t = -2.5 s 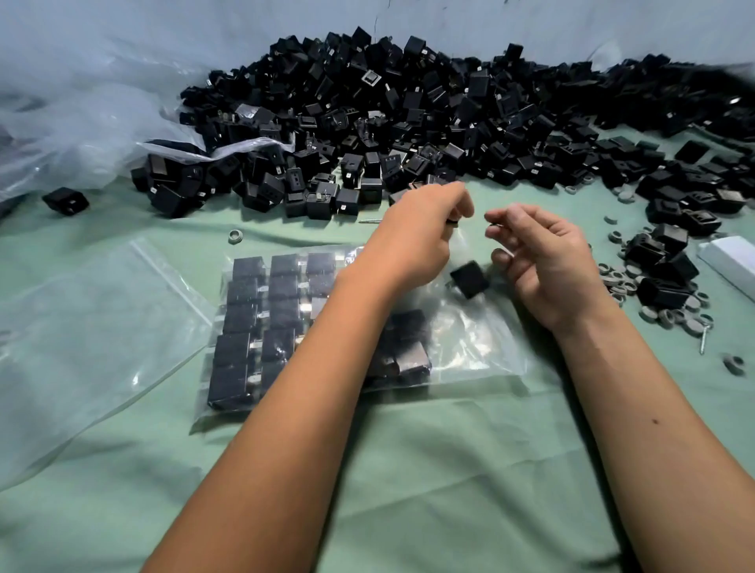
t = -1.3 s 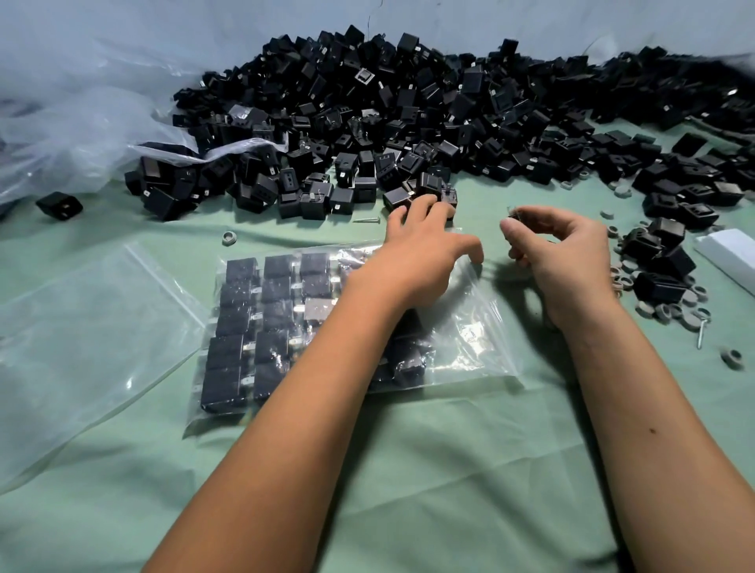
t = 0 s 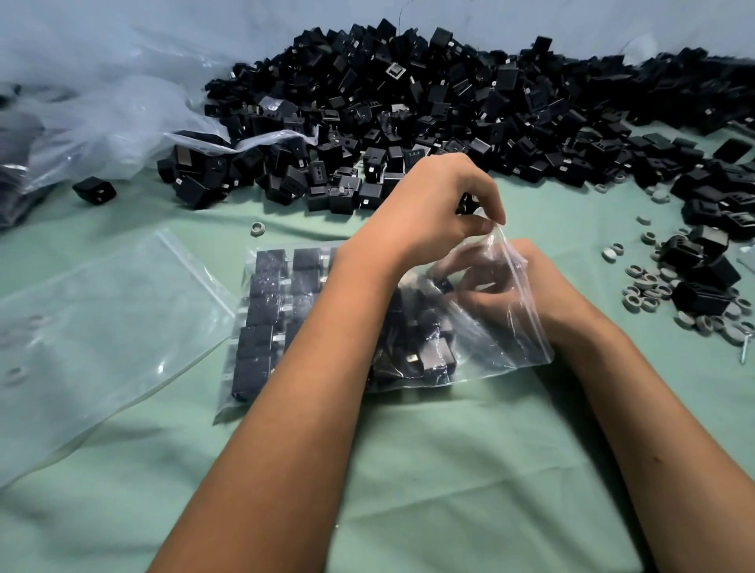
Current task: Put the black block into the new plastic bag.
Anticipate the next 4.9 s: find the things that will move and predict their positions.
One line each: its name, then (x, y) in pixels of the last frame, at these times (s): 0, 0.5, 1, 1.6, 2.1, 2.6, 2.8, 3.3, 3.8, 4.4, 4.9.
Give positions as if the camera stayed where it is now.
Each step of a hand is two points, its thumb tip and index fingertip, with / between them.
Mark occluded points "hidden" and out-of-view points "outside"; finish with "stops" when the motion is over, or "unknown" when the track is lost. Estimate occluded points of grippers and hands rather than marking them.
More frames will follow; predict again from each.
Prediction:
clear zip bag with rows of black blocks: (383, 317) (391, 311) (394, 310) (393, 308) (396, 308) (396, 307) (395, 307) (394, 303) (389, 313) (382, 311) (379, 311)
black block with metal tab: (441, 284) (426, 289) stops
black block with metal tab: hidden hidden hidden hidden hidden hidden hidden hidden (463, 215) (486, 270) (468, 259)
left hand: (484, 224)/(496, 218) (351, 192)/(357, 186) (382, 357)/(377, 347) (394, 351)/(374, 343) (381, 337)/(362, 294) (373, 291)/(367, 297) (372, 297)/(366, 289) (427, 284)/(379, 225) (432, 284)/(386, 231) (416, 285)/(386, 232) (413, 285)/(386, 233)
right hand: (452, 297)/(444, 278) (441, 278)/(437, 276) (436, 284)/(435, 287) (431, 290)/(425, 286) (442, 271)/(435, 274) (435, 281)/(427, 284) (435, 280)/(426, 283) (533, 202)/(519, 207) (465, 219)/(474, 226) (495, 263)/(482, 261) (442, 250)/(476, 258)

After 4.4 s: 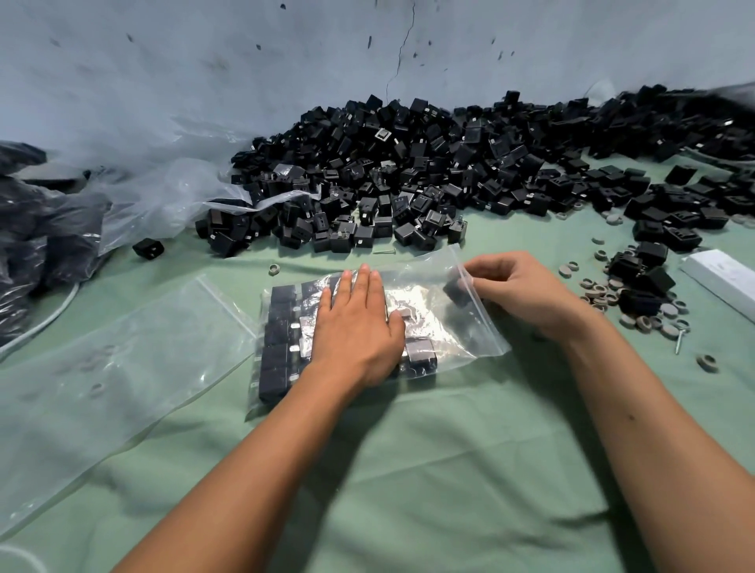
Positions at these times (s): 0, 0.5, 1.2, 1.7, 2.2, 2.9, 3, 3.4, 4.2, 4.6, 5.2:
black block with metal tab: (459, 291) (444, 283) (429, 289) (424, 288) (416, 289) (402, 291) stops
black block with metal tab: hidden hidden hidden hidden hidden hidden hidden (458, 227) (478, 276) (446, 289) (438, 288)
left hand: (398, 306)/(374, 266) (396, 306)/(375, 267) (397, 307)/(377, 266) (414, 306)/(411, 295) (380, 285)/(399, 271) (394, 254)/(401, 249) (399, 255)/(405, 250) (399, 257)/(404, 254) (437, 262)/(463, 254) (450, 249)/(458, 244) (448, 248)/(456, 242)
right hand: (459, 284)/(450, 284) (418, 277)/(446, 282) (424, 277)/(442, 286) (415, 283)/(429, 282) (417, 288)/(423, 287) (414, 283)/(415, 286) (414, 278)/(416, 285) (455, 230)/(440, 208) (461, 263)/(463, 270) (436, 279)/(442, 279) (435, 299)/(437, 284)

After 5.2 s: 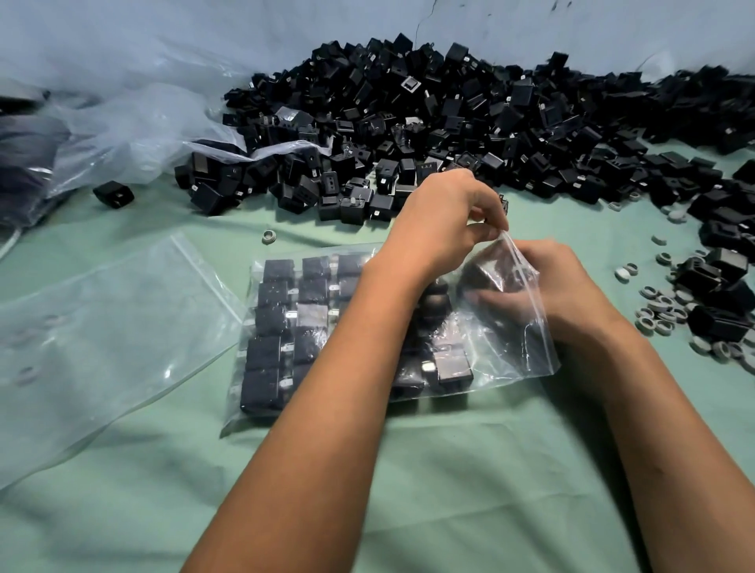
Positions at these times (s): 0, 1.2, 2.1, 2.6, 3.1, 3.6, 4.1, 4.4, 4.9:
black block with metal tab: (474, 281) (451, 261) (454, 261) (450, 261) (445, 252) (427, 256) (421, 259) stops
black block with metal tab: hidden (497, 211) (497, 211) (497, 211) (497, 211) (497, 211) (497, 211) (496, 216) (535, 255)
left hand: (492, 231)/(505, 225) (419, 221)/(424, 222) (413, 226)/(418, 229) (419, 234)/(410, 240) (432, 226)/(418, 254) (407, 216)/(408, 231) (417, 245)/(420, 242) (420, 242)/(422, 241) (436, 231)/(453, 224)
right hand: (470, 294)/(474, 276) (454, 270)/(445, 267) (453, 249)/(447, 251) (436, 266)/(433, 257) (439, 258)/(444, 242) (449, 265)/(445, 257) (467, 249)/(458, 251) (486, 207)/(502, 180) (513, 273)/(526, 248)

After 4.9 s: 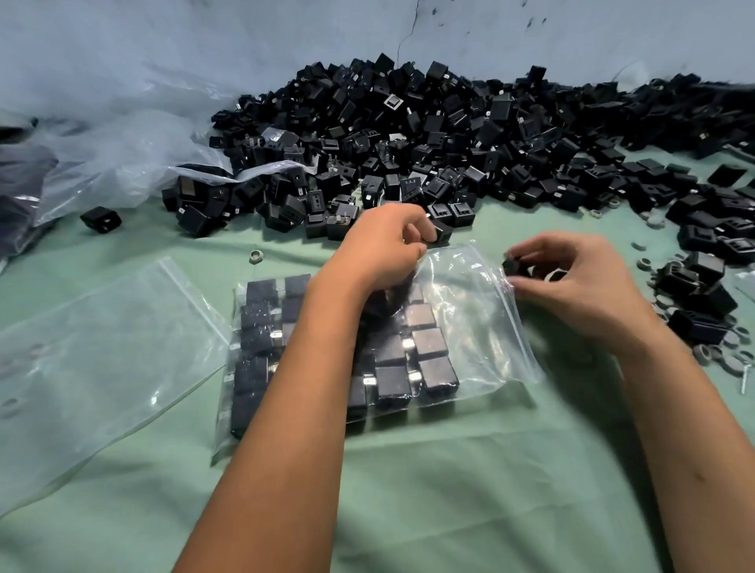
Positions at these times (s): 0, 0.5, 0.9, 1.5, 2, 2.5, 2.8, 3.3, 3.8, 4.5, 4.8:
black block with metal tab: (516, 267) (475, 341) (484, 365) (475, 366) (472, 372) stops
black block with metal tab: hidden hidden hidden hidden hidden (482, 232) (521, 262) (478, 315) (470, 337) stops
left hand: (420, 246)/(436, 239) (471, 259)/(483, 254) (476, 263)/(485, 257) (474, 254)/(479, 248) (415, 211)/(420, 202) (216, 140)/(235, 146) (294, 150)/(304, 149) (472, 272)/(490, 262) (479, 261)/(489, 251) (381, 223)/(391, 225) (375, 214)/(384, 214)
right hand: (495, 285)/(508, 260) (478, 340)/(457, 322) (470, 356)/(464, 348) (480, 355)/(467, 334) (494, 250)/(494, 250) (470, 242)/(469, 220) (488, 259)/(493, 250) (485, 296)/(470, 302) (462, 324)/(466, 326) (496, 227)/(489, 238) (427, 234)/(429, 219)

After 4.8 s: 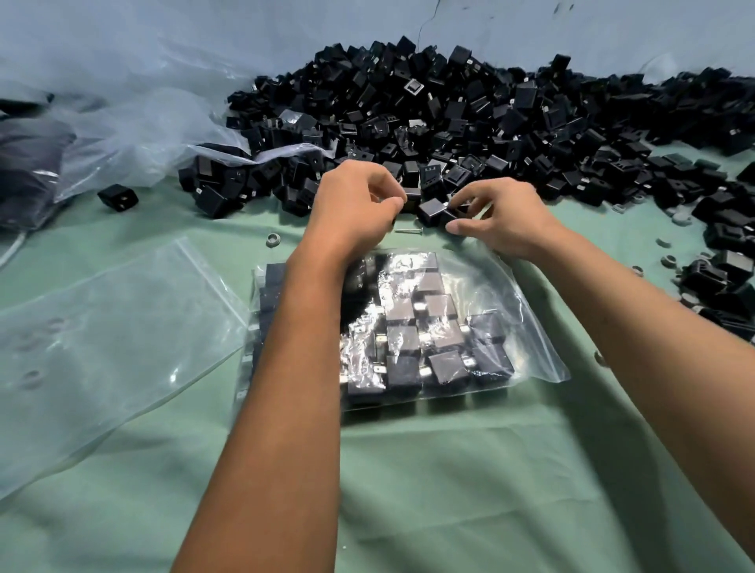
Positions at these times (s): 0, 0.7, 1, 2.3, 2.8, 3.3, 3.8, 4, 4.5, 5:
black block with metal tab: (457, 217) (521, 265) (499, 283) (477, 305) stops
black block with metal tab: hidden hidden hidden hidden hidden (405, 218) (537, 212) (540, 229) (507, 269) (480, 281)
left hand: (396, 199)/(405, 200) (481, 252)/(507, 238) (491, 246)/(500, 237) (398, 229)/(406, 226) (417, 225)/(420, 204) (417, 227)/(427, 220) (518, 214)/(524, 184) (498, 208)/(516, 204) (503, 239)/(517, 233) (506, 241)/(519, 233)
right hand: (447, 223)/(448, 207) (510, 287)/(509, 254) (499, 306)/(491, 277) (496, 254)/(500, 259) (495, 253)/(499, 260) (504, 249)/(505, 254) (532, 225)/(530, 210) (549, 213)/(542, 222) (500, 270)/(511, 248) (478, 279)/(490, 263)

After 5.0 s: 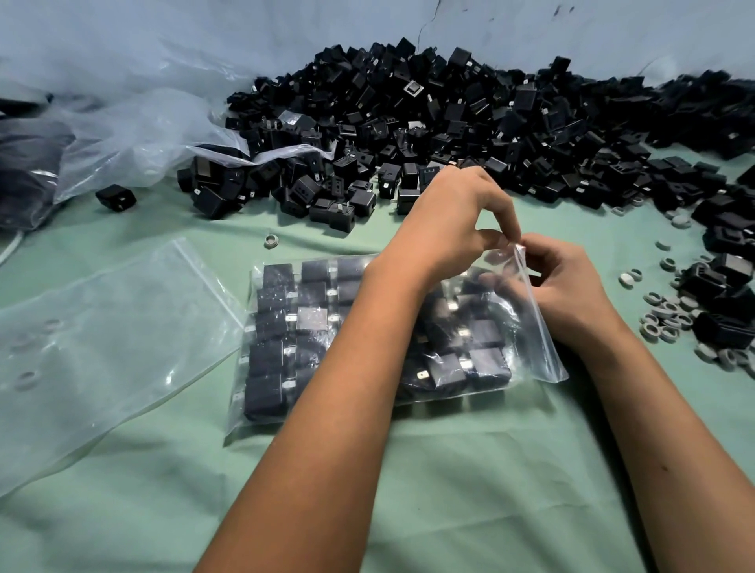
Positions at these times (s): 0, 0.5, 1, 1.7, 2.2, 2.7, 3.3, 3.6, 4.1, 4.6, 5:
black block with metal tab: hidden hidden hidden (534, 254) (528, 258) (504, 257) (494, 268) (490, 266) (458, 259) stops
left hand: (504, 243)/(518, 235) (503, 244)/(518, 236) (419, 213)/(430, 212) (459, 236)/(487, 226) (475, 250)/(505, 252) (490, 244)/(500, 240) (498, 245)/(508, 242) (496, 238)/(510, 235) (415, 220)/(425, 217) (422, 256)/(419, 253) (436, 249)/(432, 251)
right hand: (476, 281)/(489, 266) (468, 282)/(476, 279) (490, 217)/(480, 204) (515, 262)/(525, 245) (523, 269)/(512, 235) (488, 265)/(491, 244) (477, 275)/(484, 254) (471, 282)/(481, 256) (491, 250)/(489, 248) (515, 222)/(498, 229) (520, 225)/(507, 231)

